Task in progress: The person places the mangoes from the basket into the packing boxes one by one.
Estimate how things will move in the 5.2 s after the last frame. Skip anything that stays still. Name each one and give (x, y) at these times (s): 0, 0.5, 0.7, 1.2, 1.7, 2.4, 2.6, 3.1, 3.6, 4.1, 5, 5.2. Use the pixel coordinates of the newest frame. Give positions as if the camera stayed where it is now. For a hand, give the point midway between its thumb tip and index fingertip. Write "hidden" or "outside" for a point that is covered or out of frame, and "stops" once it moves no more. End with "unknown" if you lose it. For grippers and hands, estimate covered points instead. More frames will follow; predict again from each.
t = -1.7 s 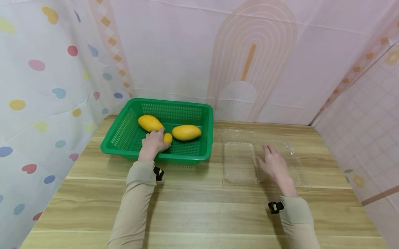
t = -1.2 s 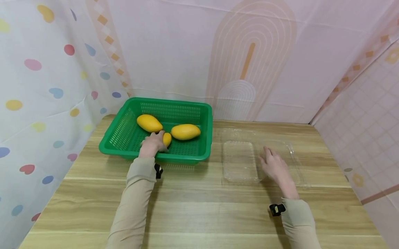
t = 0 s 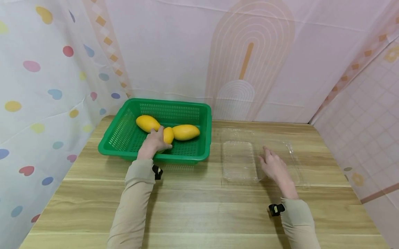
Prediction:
yellow mango: (167, 136) (178, 128) (185, 123) (210, 124) (233, 129) (243, 142) (245, 149) stops
left hand: (159, 135) (170, 128) (177, 122) (202, 123) (224, 128) (233, 139) (233, 141) (236, 141) (238, 144) (231, 133) (192, 126) (185, 130)

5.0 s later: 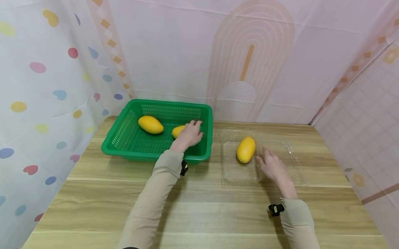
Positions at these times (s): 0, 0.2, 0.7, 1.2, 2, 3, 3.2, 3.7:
yellow mango: (186, 132) (186, 132) (188, 133) (186, 140) (188, 146) (191, 133) (192, 130) hidden
left hand: (193, 127) (186, 130) (183, 134) (182, 138) (182, 144) (185, 132) (186, 129) unknown

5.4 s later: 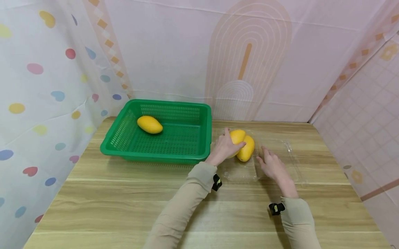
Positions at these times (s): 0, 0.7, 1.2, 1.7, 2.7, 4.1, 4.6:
yellow mango: (235, 138) (236, 141) (232, 145) (231, 147) stops
left hand: (227, 134) (230, 136) (229, 137) (227, 140) (217, 131) (159, 124) unknown

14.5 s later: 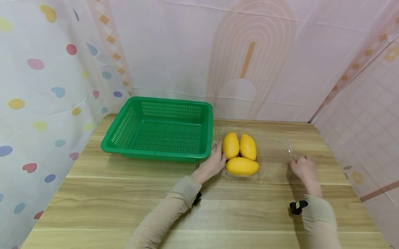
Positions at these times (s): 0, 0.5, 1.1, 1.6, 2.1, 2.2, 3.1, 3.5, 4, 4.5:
clear plastic clamshell box: (258, 155) (258, 155) (259, 155) (260, 153) (260, 151) (260, 150) (247, 149) (243, 151) stops
left hand: (213, 146) (213, 146) (213, 146) (213, 146) (213, 147) (213, 147) (214, 148) (214, 149) (214, 154) (213, 161)
right hand: (282, 161) (286, 167) (292, 163) (296, 152) (295, 136) (292, 133) (257, 136) (252, 140) (248, 141) (248, 141)

